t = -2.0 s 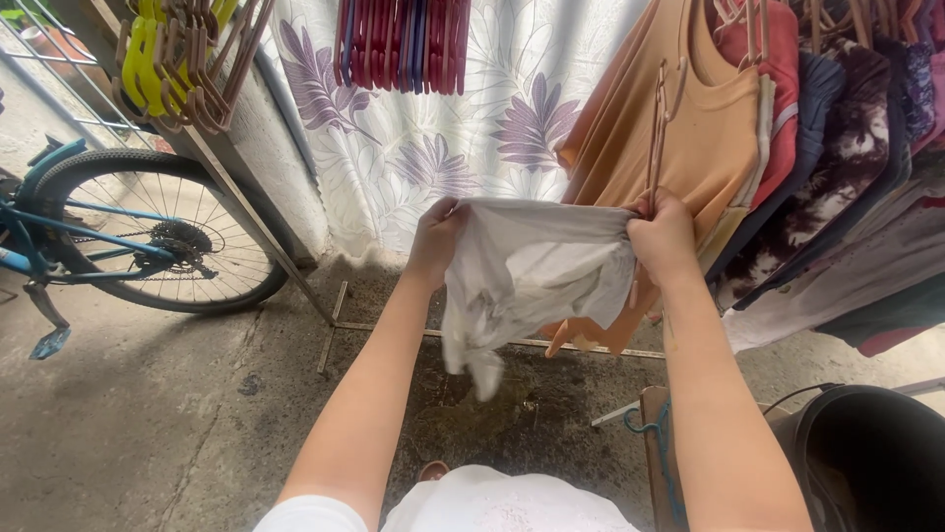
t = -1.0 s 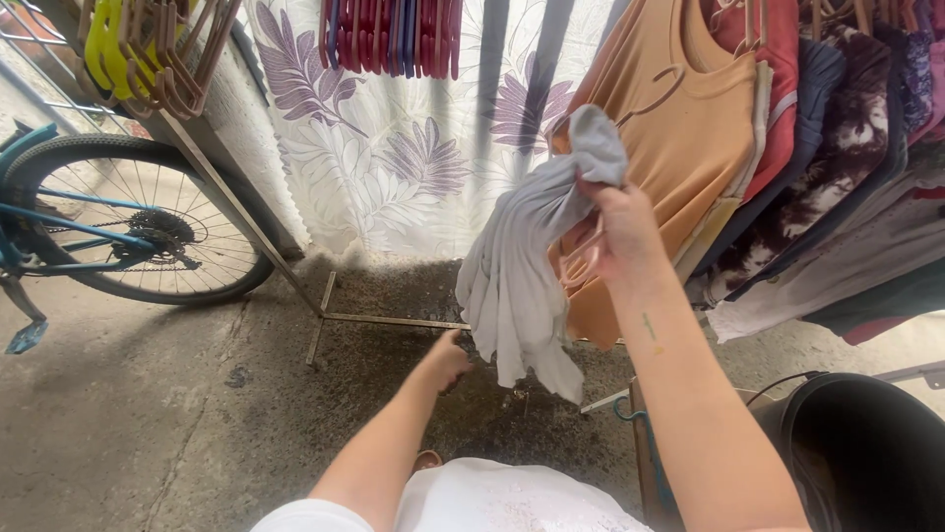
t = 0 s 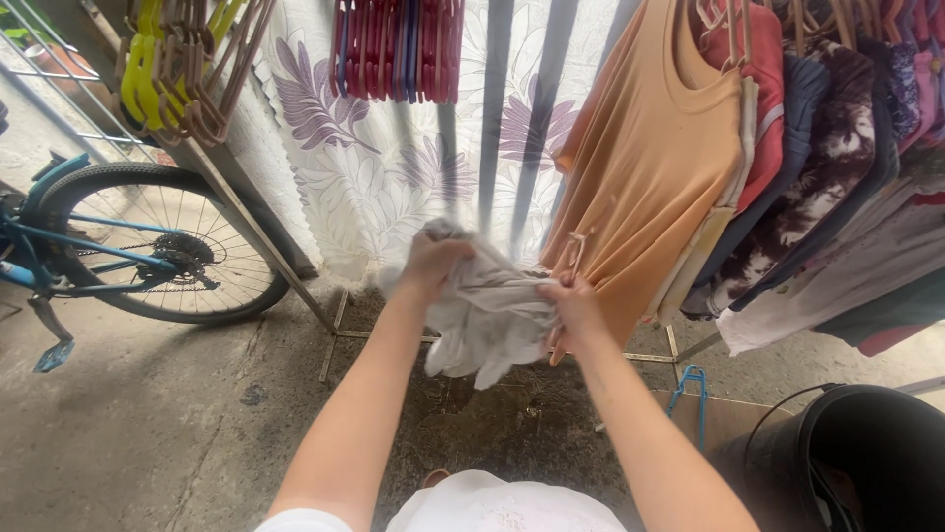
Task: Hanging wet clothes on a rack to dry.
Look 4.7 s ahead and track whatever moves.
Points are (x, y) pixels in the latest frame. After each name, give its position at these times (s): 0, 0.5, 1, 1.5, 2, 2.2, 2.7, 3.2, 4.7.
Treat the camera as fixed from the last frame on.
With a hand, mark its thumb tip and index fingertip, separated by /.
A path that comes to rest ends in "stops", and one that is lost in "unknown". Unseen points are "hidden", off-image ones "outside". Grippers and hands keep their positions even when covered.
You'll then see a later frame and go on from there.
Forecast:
white long-sleeved shirt: (484, 307) (514, 324) (511, 316) (496, 324) (451, 319) (459, 319) (468, 334) (450, 318) (509, 329)
brown plastic hanger: (565, 296) (607, 215) (575, 207) (590, 270) (522, 271) (511, 258) (518, 253) (441, 255) (485, 247)
left hand: (471, 247)/(459, 244) (437, 285)/(458, 275) (459, 267)/(452, 239) (455, 255)/(466, 219) (478, 267)/(490, 254) (481, 249)/(494, 251) (476, 239)/(493, 238) (415, 249)/(415, 258) (440, 265)/(439, 243)
right hand: (541, 282)/(557, 281) (587, 254)/(590, 236) (598, 284)/(587, 269) (598, 297)/(597, 303) (566, 290)/(572, 287) (568, 271)/(568, 267) (483, 335)/(489, 291) (543, 305)/(563, 314) (566, 255)/(568, 250)

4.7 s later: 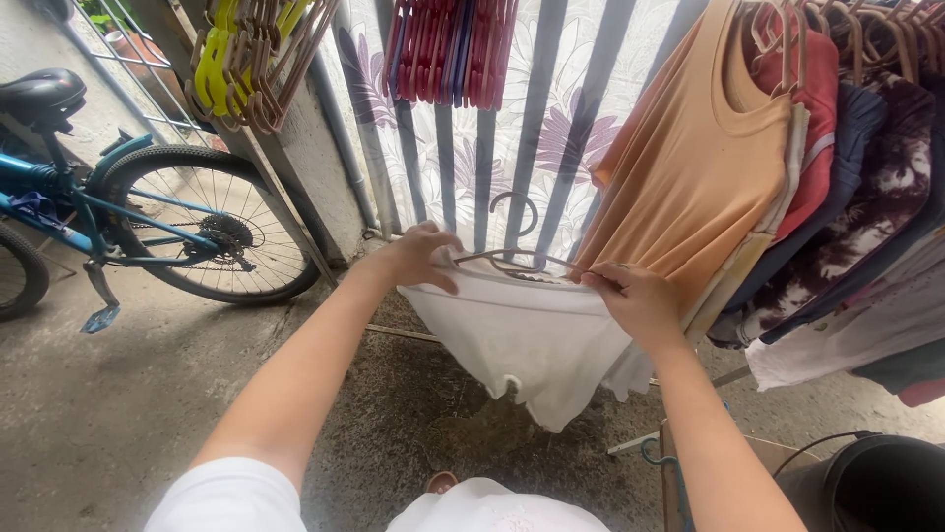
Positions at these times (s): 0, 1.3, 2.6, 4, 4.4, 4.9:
white long-sleeved shirt: (524, 343) (582, 250) (620, 312) stops
brown plastic hanger: (505, 262) (657, 73) hidden hidden hidden hidden
left hand: (460, 277)/(460, 255) outside (806, 448)/(839, 449) (764, 526)/outside outside/(876, 466) (889, 475)/(900, 485)
right hand: (587, 274)/(588, 268) (702, 146)/(701, 144) (769, 433)/(756, 420) outside outside outside

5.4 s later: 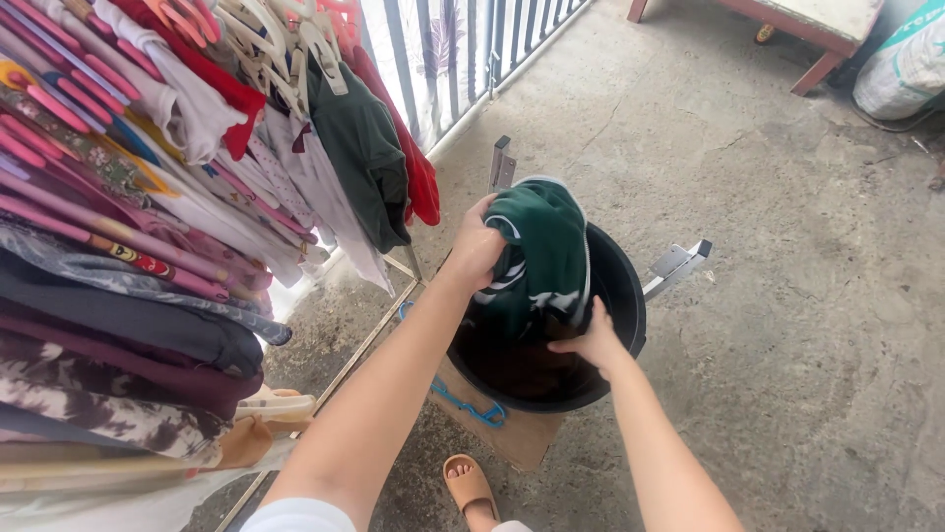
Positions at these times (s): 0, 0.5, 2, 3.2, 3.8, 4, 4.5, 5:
green and white zip jacket: (539, 259) (548, 264) (551, 312) (550, 309) (543, 311) (541, 308) (532, 317) (577, 295)
left hand: (526, 215)/(519, 192) (505, 216)/(515, 207) (578, 277)/(581, 254) (501, 323)/(490, 296) (568, 276)/(551, 257) (573, 267)/(559, 239) (573, 270)/(558, 240) (476, 265)/(478, 243)
right hand: (551, 344)/(599, 293) (562, 314)/(559, 307) (542, 309)/(566, 259) (601, 260)/(602, 273) (567, 337)/(584, 299) (555, 326)/(566, 308) (547, 307)/(567, 268) (659, 219)/(660, 207)

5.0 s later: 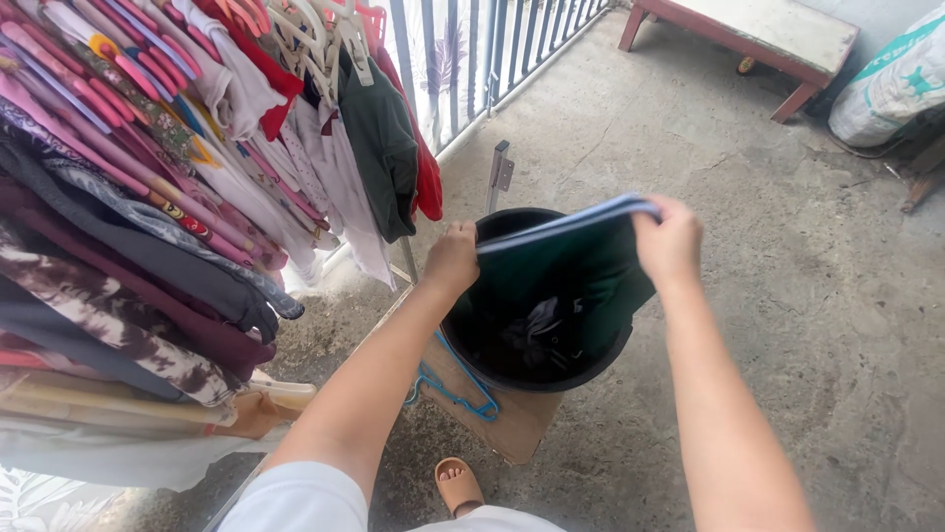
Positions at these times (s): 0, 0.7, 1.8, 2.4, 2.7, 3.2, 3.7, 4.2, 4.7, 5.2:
green and white zip jacket: (558, 273) (548, 278) (572, 270) (576, 256) (587, 242) (554, 279) (635, 249) (610, 262) (602, 273) (567, 281)
left hand: (468, 255)/(471, 235) (457, 200)/(452, 200) (490, 231)/(496, 220) (456, 215)/(460, 207) (496, 170)/(505, 162) (542, 199)/(549, 173) (527, 329)/(517, 277) (483, 179)/(508, 180) (495, 221)/(489, 205) (497, 215)/(501, 194)
right hand: (631, 210)/(632, 199) (661, 297)/(673, 285) (645, 233)/(653, 182) (680, 192)/(684, 189) (729, 188)/(724, 183) (590, 239)/(587, 223) (743, 191)/(712, 165) (747, 198)/(717, 181) (691, 198)/(663, 197) (634, 255)/(643, 220)

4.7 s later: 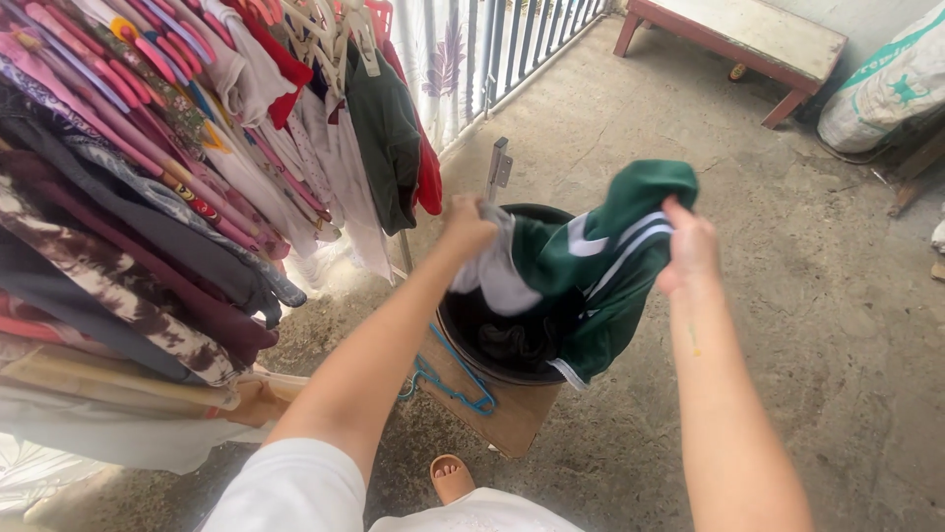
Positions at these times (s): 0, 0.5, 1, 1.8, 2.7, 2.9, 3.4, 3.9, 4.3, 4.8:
green and white zip jacket: (591, 266) (556, 273) (563, 272) (508, 259) (553, 266) (530, 258) (695, 233) (725, 207) (688, 222) (501, 275)
left hand: (488, 215)/(482, 200) (489, 209)/(494, 189) (452, 199)/(437, 186) (478, 195)/(468, 174) (472, 257)/(476, 245) (537, 212)/(547, 183) (515, 317)/(498, 262) (517, 225)/(553, 251) (548, 286)/(554, 270) (507, 198)/(510, 175)
right hand: (675, 192)/(649, 192) (620, 247)/(630, 214) (684, 215)/(691, 202) (606, 259)/(598, 255) (628, 209)/(635, 211) (523, 256)/(561, 211) (789, 161)/(748, 149) (854, 148)/(790, 133) (703, 184)/(683, 167) (555, 303)/(591, 226)

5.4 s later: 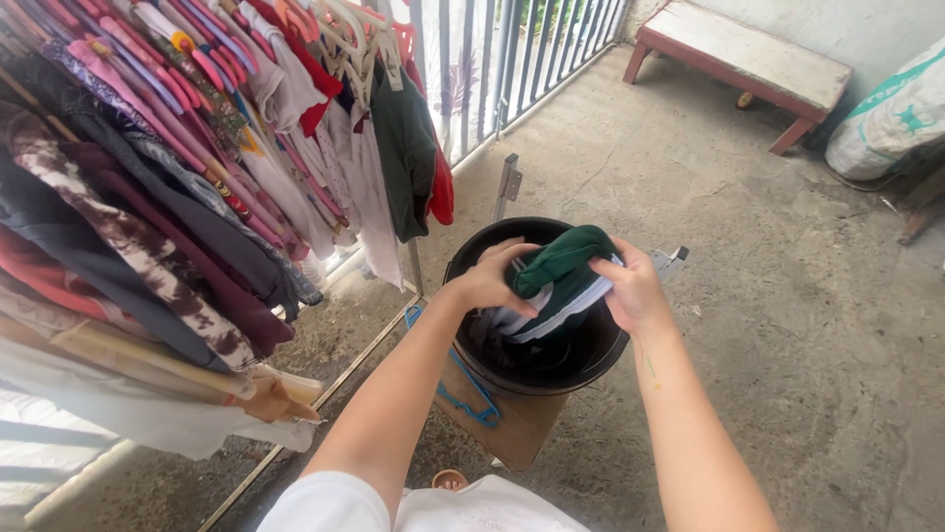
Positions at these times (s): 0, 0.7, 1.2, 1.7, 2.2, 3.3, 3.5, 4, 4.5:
green and white zip jacket: (554, 281) (549, 307) (600, 288) (589, 288) (621, 213) (578, 321) (509, 308) (349, 353) (258, 468)
left hand: (529, 313)/(536, 256) (586, 252)/(584, 241) (529, 251)/(520, 234) (668, 218)/(670, 184) (601, 341)/(556, 238) (538, 312)/(611, 294) (460, 289)/(495, 245) (219, 414)/(237, 375) outside/(157, 510)
right hand: (586, 261)/(581, 241) (575, 312)/(589, 296) (754, 256)/(748, 255) (622, 213)/(637, 195) (732, 109)/(691, 113) (551, 261)/(542, 277) (514, 246)/(507, 261) (422, 280)/(415, 286) (231, 334)/(225, 338)

